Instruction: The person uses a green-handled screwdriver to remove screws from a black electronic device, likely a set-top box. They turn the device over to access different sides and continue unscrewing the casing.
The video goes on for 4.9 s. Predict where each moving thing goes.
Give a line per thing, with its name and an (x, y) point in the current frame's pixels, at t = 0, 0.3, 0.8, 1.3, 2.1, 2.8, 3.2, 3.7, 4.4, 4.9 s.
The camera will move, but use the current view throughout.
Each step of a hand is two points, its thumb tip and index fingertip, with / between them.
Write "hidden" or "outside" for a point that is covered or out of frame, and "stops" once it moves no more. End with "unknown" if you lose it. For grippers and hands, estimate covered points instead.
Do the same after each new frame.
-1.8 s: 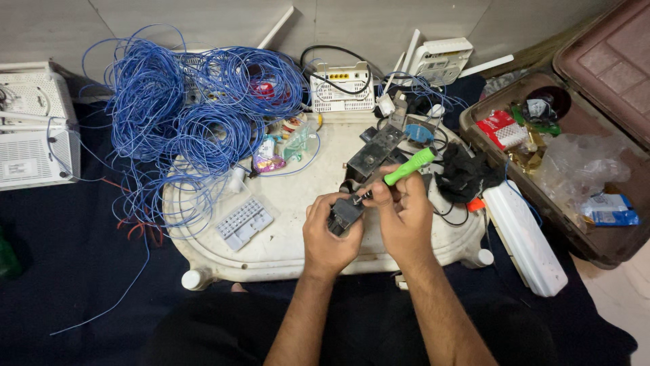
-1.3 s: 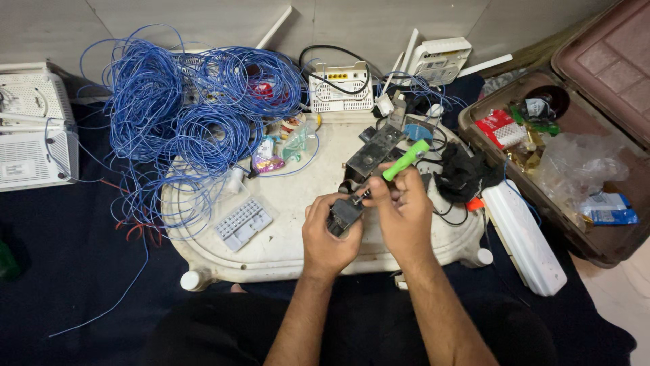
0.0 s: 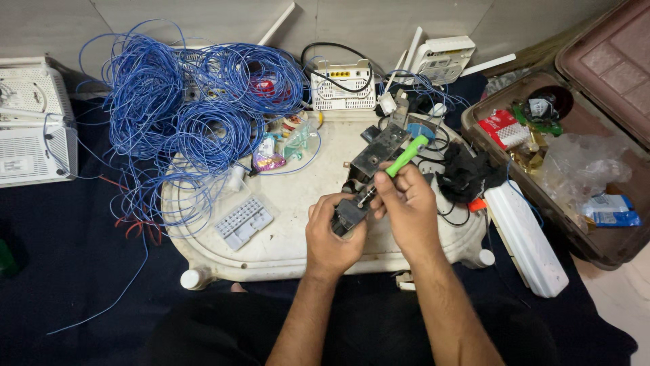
green-handled screwdriver: (398, 165) (400, 169) (406, 170) (408, 171) (404, 170) (405, 178) (402, 181) (402, 183) (401, 188) (405, 192)
left hand: (361, 218)/(350, 198) (359, 217)/(348, 194) (363, 216)/(348, 195) (367, 217)/(346, 197) (363, 217)/(346, 196) (362, 215)/(336, 190) (361, 215)/(345, 194) (361, 216)/(341, 195) (361, 216)/(344, 193) (361, 214)/(348, 197)
right hand: (378, 177)/(378, 170) (382, 178)/(381, 172) (389, 177)/(388, 170) (391, 178)/(391, 171) (386, 179)/(386, 169) (386, 185)/(387, 173) (385, 187)/(384, 174) (385, 188)/(384, 175) (385, 193)/(383, 179) (389, 196)/(387, 183)

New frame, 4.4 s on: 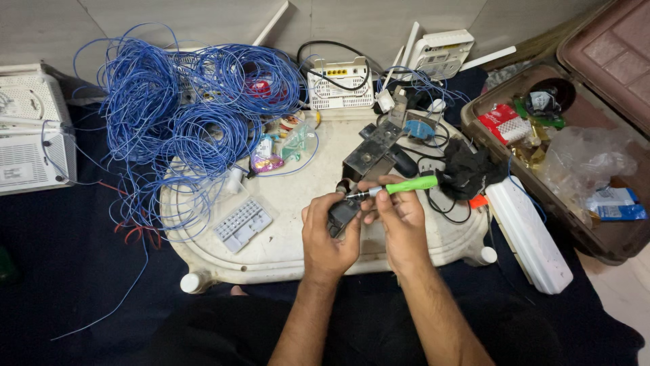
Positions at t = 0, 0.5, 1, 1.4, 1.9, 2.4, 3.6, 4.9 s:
green-handled screwdriver: (398, 187) (401, 191) (402, 192) (402, 191) (400, 189) (398, 187) (379, 180) (402, 182)
right hand: (381, 193)/(380, 178) (386, 196)/(384, 182) (382, 197)/(382, 183) (379, 197)/(379, 183) (376, 198)/(376, 184) (371, 196)/(371, 182) (356, 192)/(363, 172) (404, 181)/(435, 154)

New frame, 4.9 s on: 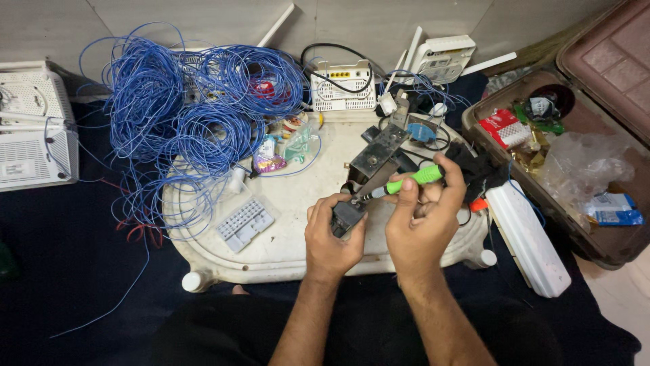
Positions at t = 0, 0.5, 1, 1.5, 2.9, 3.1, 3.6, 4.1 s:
green-handled screwdriver: (405, 183) (407, 186) (396, 179) (371, 171) (365, 175) (359, 182) (363, 174) (370, 184)
right hand: (407, 182)/(438, 155) (408, 185)/(440, 160) (393, 179)/(421, 152) (378, 162)/(376, 135) (365, 162)/(363, 144) (351, 174)/(353, 150) (372, 163)/(368, 143) (390, 174)/(371, 148)

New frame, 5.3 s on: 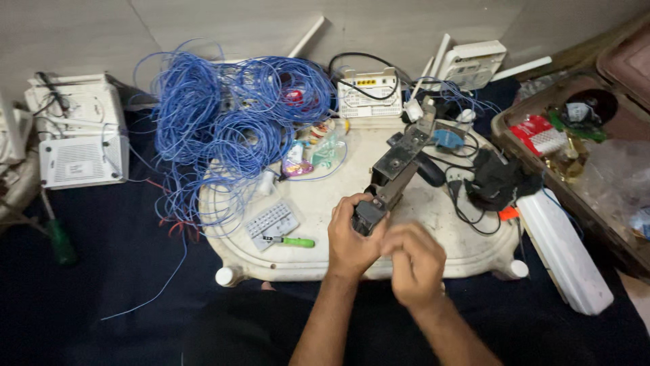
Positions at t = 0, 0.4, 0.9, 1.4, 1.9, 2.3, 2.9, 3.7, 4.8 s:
green-handled screwdriver: (290, 241) (290, 241) (294, 247) (415, 252) (427, 176) (414, 173) (407, 177) (416, 174) (427, 170)
right hand: (401, 243)/(389, 247) (326, 270)/(327, 258) (311, 257)/(312, 247) (411, 257)/(416, 242) (421, 169)/(435, 144) (416, 162)/(416, 140) (407, 162)/(406, 148) (411, 159)/(403, 137) (419, 154)/(411, 135)

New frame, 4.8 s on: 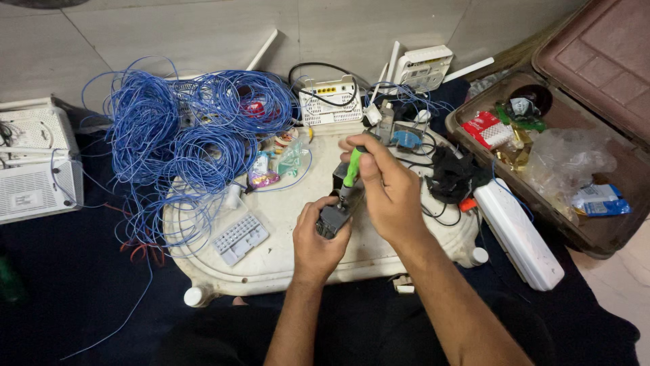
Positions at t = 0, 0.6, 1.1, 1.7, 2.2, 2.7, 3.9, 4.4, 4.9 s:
green-handled screwdriver: (350, 174) (342, 177) (359, 178) (358, 175) (464, 188) (420, 218) hidden hidden hidden
black metal set-top box: (356, 180) (354, 181) (353, 180) (353, 180) (378, 201) (361, 204) (357, 207) (351, 208) (359, 220)
left hand: (348, 219)/(333, 199) (348, 221)/(328, 190) (344, 217)/(331, 197) (345, 218)/(330, 197) (384, 257)/(384, 225) (351, 259)/(360, 240) (337, 242)/(317, 217) (344, 238)/(307, 216) (320, 228)/(311, 211)
right hand: (359, 158)/(351, 140) (345, 170)/(340, 146) (354, 170)/(373, 151) (351, 181)/(359, 156) (455, 179)/(463, 167) (406, 208)/(414, 215) (413, 209)/(406, 218) (385, 204)/(395, 220) (387, 199)/(383, 208)

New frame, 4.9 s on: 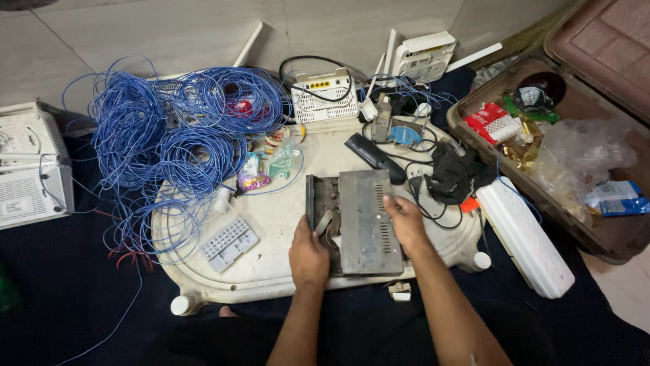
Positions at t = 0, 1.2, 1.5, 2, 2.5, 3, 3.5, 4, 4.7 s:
black metal set-top box: (355, 224) (346, 226) (343, 225) (349, 220) (349, 219) (348, 217) (349, 218) (348, 217) (351, 205)
left hand: (314, 233)/(304, 215) (310, 241)/(304, 218) (325, 241)/(302, 220) (320, 249)/(310, 224) (323, 251)/(314, 225) (328, 252)/(314, 225) (321, 250)/(314, 225) (331, 251)/(316, 223) (318, 224)/(295, 209)
right hand: (385, 200)/(382, 209) (355, 207)/(367, 198) (354, 217)/(372, 207) (351, 224)/(371, 195) (348, 225)/(378, 195) (344, 223)/(372, 191) (346, 219)/(376, 198) (345, 219)/(372, 195) (362, 217)/(361, 181)

